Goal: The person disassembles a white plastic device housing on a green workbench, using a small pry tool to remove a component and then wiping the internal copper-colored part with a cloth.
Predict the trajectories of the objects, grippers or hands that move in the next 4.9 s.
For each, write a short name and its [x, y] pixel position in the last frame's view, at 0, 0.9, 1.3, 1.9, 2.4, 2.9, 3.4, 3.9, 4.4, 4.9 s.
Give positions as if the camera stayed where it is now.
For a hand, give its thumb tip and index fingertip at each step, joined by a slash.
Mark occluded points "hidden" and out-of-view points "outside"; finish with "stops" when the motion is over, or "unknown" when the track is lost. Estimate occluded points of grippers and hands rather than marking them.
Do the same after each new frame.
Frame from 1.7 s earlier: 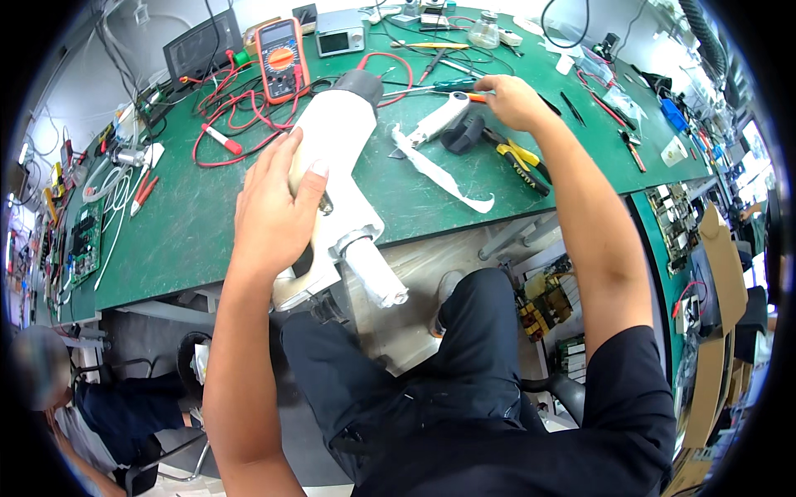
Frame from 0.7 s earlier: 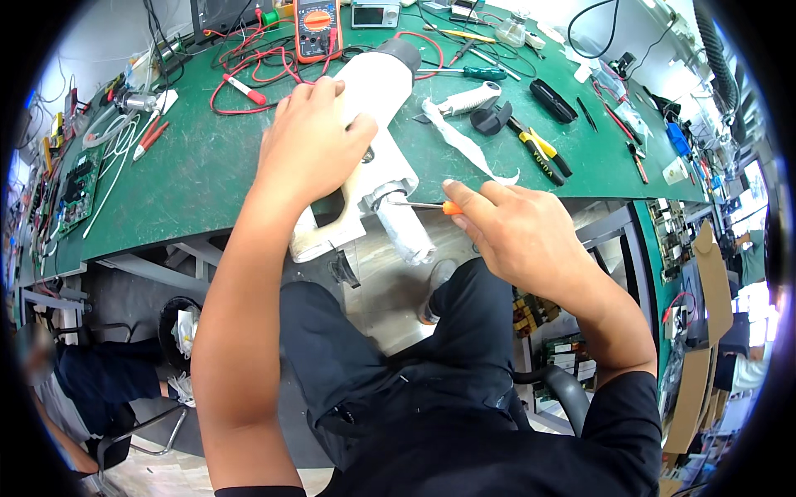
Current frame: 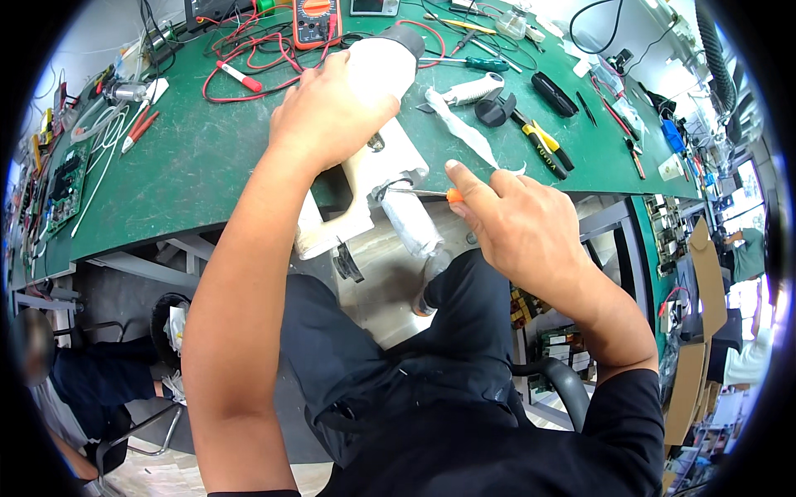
white plastic charging gun housing: [378, 134] [366, 126] [368, 128] [370, 130] [375, 128] [363, 105] [364, 103] [355, 104] [364, 101] [367, 102]
orange-handled pry tool: [460, 196] [568, 239] [487, 256] [490, 228] [488, 181] [489, 210] [483, 243] [491, 217] [474, 262] [467, 271]
left hand: [392, 104]/[336, 56] [371, 89]/[330, 60] unknown
right hand: [458, 210]/[459, 172] [529, 237]/[534, 216] [455, 245]/[460, 217] [460, 216]/[453, 198] [489, 161]/[450, 163] [487, 199]/[455, 192] [482, 236]/[460, 218] [498, 206]/[465, 197] [453, 259]/[452, 228] [441, 264]/[448, 233]

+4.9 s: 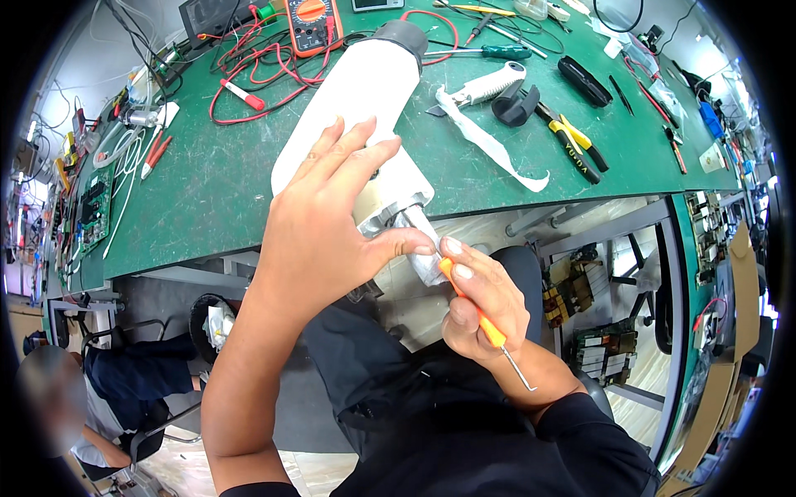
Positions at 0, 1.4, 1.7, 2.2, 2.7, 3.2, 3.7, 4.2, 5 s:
white plastic charging gun housing: [353, 124] [352, 138] [352, 134] [348, 123] [355, 138] [358, 138] [356, 142] [377, 139] [384, 142]
orange-handled pry tool: [473, 303] [509, 203] [506, 197] [507, 186] [535, 192] [505, 254] [483, 274] [482, 298] [500, 313]
white cloth wrapping strip: [427, 261] [427, 261] [427, 261] [427, 261] [427, 261] [426, 228] stops
left hand: [425, 252]/[391, 142] [421, 224]/[387, 131] [414, 213]/[389, 132] [414, 200]/[392, 135] [414, 258]/[392, 241] [407, 238]/[444, 225] [419, 252]/[442, 256] [376, 111]/[362, 67] [418, 137]/[364, 66]
right hand: [446, 294]/[453, 261] [519, 181]/[477, 184] [515, 180]/[473, 176] [513, 167]/[472, 167] [540, 192]/[526, 176] [486, 257]/[480, 230] [469, 273]/[455, 255] [472, 292]/[460, 275] [497, 305]/[480, 296]

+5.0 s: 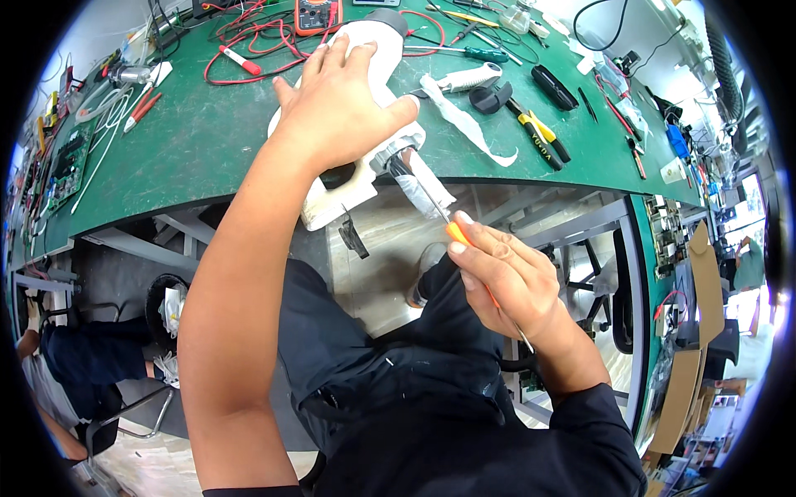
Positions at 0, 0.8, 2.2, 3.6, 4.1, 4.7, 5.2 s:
white plastic charging gun housing: [369, 114] [373, 118] hidden [350, 101] [351, 100] [344, 89] [347, 86]
orange-handled pry tool: [475, 265] [486, 284] [357, 258] [466, 251] [391, 287] [426, 303] [450, 296]
white cloth wrapping strip: [425, 188] [425, 188] [418, 180] [460, 205] [458, 190] [455, 222] [496, 208]
right hand: [470, 261]/[457, 244] [478, 288]/[466, 274] [393, 166]/[382, 154] [447, 227]/[444, 213] [407, 195]/[379, 204] [422, 236]/[400, 248] [461, 217]/[458, 189]

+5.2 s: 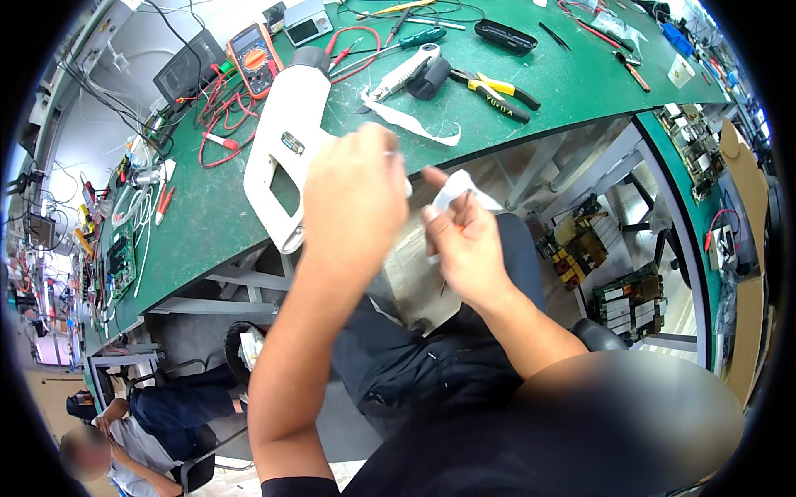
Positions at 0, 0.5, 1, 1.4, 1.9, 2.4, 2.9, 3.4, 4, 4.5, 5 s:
white plastic charging gun housing: [287, 140] [290, 144] [290, 144] [290, 144] [290, 144] [292, 143] [288, 148] [284, 146] [279, 158] stops
orange-handled pry tool: [449, 286] [473, 274] [457, 254] [444, 236] [425, 212] [426, 208] [415, 220] [410, 200] [483, 212] hidden hidden
white cloth wrapping strip: [456, 190] [485, 190] [367, 249] [358, 259] [334, 260] [292, 256] [302, 264] [358, 303] [246, 346] [271, 348] [251, 347]
left hand: [391, 163]/[385, 150] [399, 259]/[397, 248] [365, 282]/[361, 262] [357, 271]/[377, 263] [334, 272]/[338, 270] [249, 236]/[286, 241] [263, 243]/[297, 248] [324, 281]/[358, 282] [240, 350]/[247, 346] [231, 350]/[232, 354] [275, 329]/[265, 336]
right hand: [428, 211]/[425, 183] [457, 218]/[443, 208] [391, 288]/[387, 284] [390, 298]/[391, 299] [383, 217]/[397, 162] [376, 210]/[386, 174] [369, 216]/[387, 189] [362, 200]/[380, 175] [452, 208]/[452, 204] [476, 187]/[479, 187] [488, 180]/[492, 185]

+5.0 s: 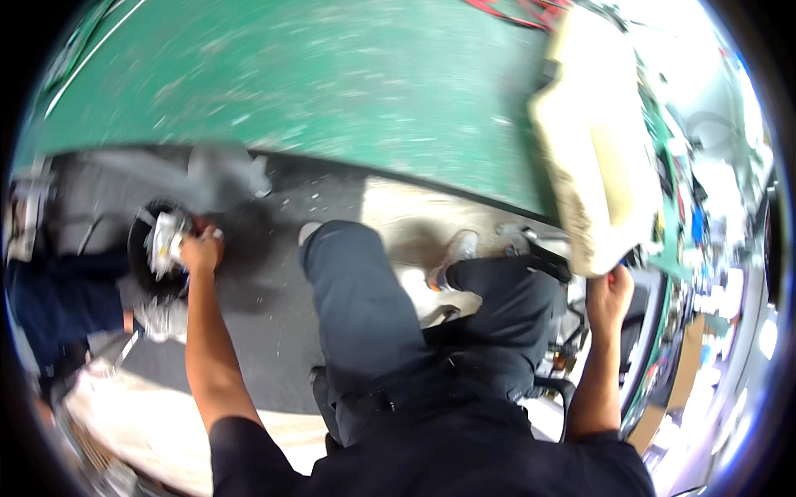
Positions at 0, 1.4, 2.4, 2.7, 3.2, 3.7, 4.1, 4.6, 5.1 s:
white plastic charging gun housing: [599, 137] [566, 119] [616, 117] [615, 115] [617, 111] [626, 123] [614, 112] [607, 106] [606, 108]
orange-handled pry tool: hidden [625, 287] [661, 292] [659, 292] [652, 293] [635, 295] [677, 276] [645, 273] [621, 287]
left hand: [209, 228]/[190, 229] [614, 99]/[588, 92] [601, 252]/[625, 250] [594, 245]/[619, 247] [609, 198]/[610, 188] [631, 196]/[614, 180] [604, 213]/[603, 202] [577, 225]/[598, 220] [578, 216]/[594, 221]
right hand: [604, 259]/[596, 260] [610, 293]/[632, 285] [672, 290]/[661, 271] [665, 291]/[658, 273] [649, 296]/[656, 275] [624, 289]/[650, 280] [670, 278]/[683, 256] [635, 273]/[654, 257] [606, 281]/[642, 273]

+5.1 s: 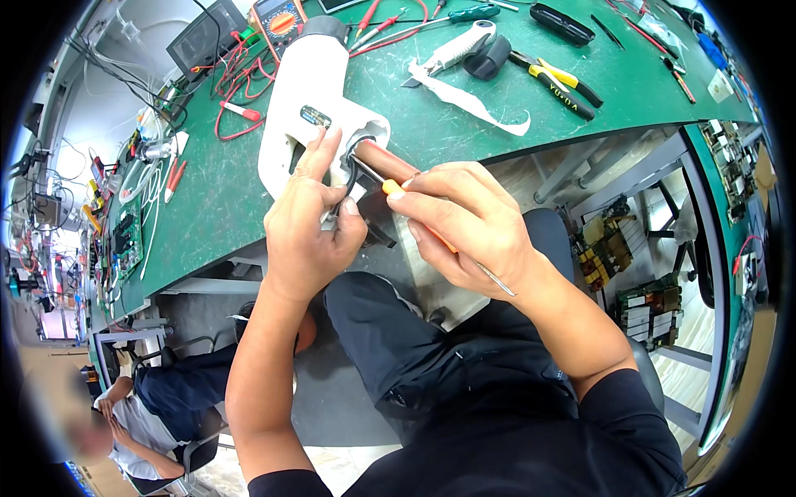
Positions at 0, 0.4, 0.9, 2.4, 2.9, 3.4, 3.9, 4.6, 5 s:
orange-handled pry tool: [420, 217] [416, 219] [474, 227] [410, 123] [420, 121] [435, 153] [443, 120] [420, 117] [419, 118]
left hand: [340, 197]/[332, 197] [355, 201]/[345, 195] [368, 194]/[335, 115] [402, 183]/[370, 99] [404, 183]/[368, 100] [401, 167]/[364, 105] [400, 168]/[364, 106] [392, 144]/[368, 113] [395, 143]/[377, 117]
right hand: [418, 220]/[398, 195] [405, 232]/[390, 203] [527, 206]/[446, 205] [437, 108]/[405, 105] [455, 112]/[424, 105] [463, 169]/[430, 134] [462, 131]/[419, 112] [437, 117]/[417, 102] [436, 121]/[416, 103]

